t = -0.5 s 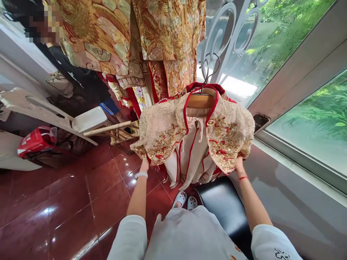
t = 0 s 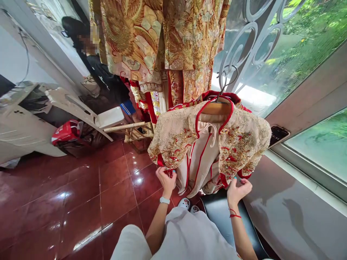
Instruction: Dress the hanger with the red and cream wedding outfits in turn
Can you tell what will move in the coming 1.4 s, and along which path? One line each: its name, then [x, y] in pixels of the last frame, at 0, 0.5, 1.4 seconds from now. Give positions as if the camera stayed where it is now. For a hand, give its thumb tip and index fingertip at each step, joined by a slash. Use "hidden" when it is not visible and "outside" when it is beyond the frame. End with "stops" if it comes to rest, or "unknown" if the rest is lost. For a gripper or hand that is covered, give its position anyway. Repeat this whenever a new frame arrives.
left hand: [171, 169]/[164, 166] [190, 169]/[191, 164] [189, 169]/[182, 160]
right hand: [233, 175]/[237, 176] [220, 172]/[216, 172] [217, 160]/[215, 160]

